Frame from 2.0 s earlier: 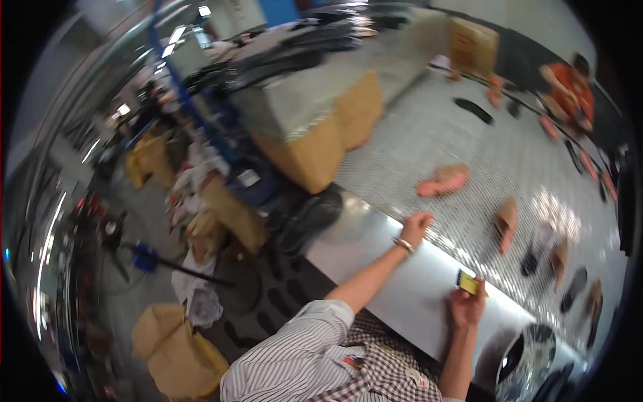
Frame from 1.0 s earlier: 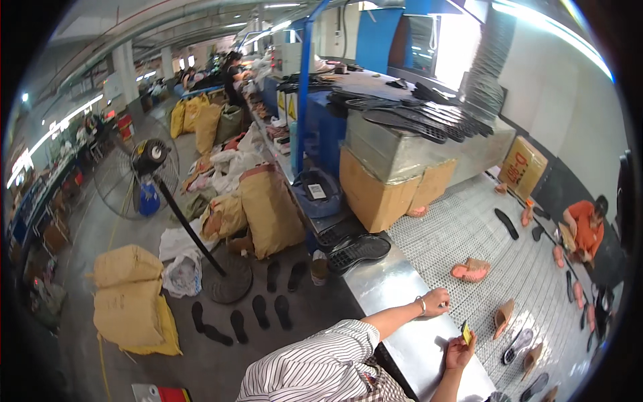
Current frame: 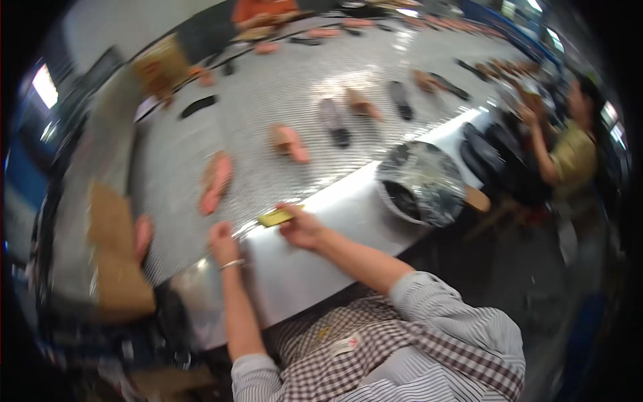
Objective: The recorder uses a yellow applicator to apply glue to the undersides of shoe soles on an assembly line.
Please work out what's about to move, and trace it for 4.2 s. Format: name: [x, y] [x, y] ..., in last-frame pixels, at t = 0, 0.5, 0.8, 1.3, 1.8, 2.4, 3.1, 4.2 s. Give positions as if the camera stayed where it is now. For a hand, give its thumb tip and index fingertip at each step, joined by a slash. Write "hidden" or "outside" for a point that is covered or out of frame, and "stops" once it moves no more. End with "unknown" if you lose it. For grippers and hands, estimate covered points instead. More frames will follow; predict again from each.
yellow glue applicator brush: [275, 217] [273, 207] [267, 211] [279, 209] [284, 209] [281, 212] [288, 205] [278, 208]
left hand: [231, 224]/[231, 226] [220, 222]/[220, 218] [216, 224]/[213, 224] [228, 223]/[229, 223] [261, 222]/[257, 221] [259, 225]/[255, 224] [262, 223]/[257, 223] [257, 228]/[255, 225]
right hand: [287, 203]/[281, 206] [281, 194]/[275, 200] [274, 199]/[269, 206] [285, 198]/[279, 203] [294, 196]/[287, 200] [290, 198]/[283, 203] [297, 194]/[287, 196] [287, 196]/[278, 199]

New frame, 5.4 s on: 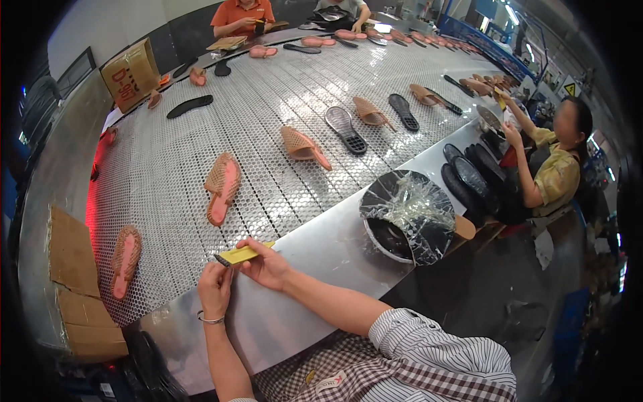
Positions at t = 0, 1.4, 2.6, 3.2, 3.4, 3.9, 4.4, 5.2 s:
yellow glue applicator brush: [239, 255] [250, 232] [229, 254] [489, 179] [485, 195] [485, 168] [309, 150] [481, 205]
black shoe sole: [470, 176] [470, 176] [470, 176] [470, 176] [465, 175] [456, 151] [302, 156] [305, 161]
left hand: [227, 270]/[223, 271] [237, 247]/[234, 247] [225, 266]/[221, 262] [217, 265]/[217, 262] [212, 267]/[212, 264] [212, 270]/[212, 268] [209, 271]/[209, 268] [202, 274]/[203, 270]
right hand: [247, 239]/[237, 246] [259, 225]/[252, 228] [244, 239]/[235, 244] [483, 177]/[487, 168] [479, 203]/[490, 180] [470, 175]/[479, 162] [298, 167]/[324, 153] [473, 213]/[482, 194]

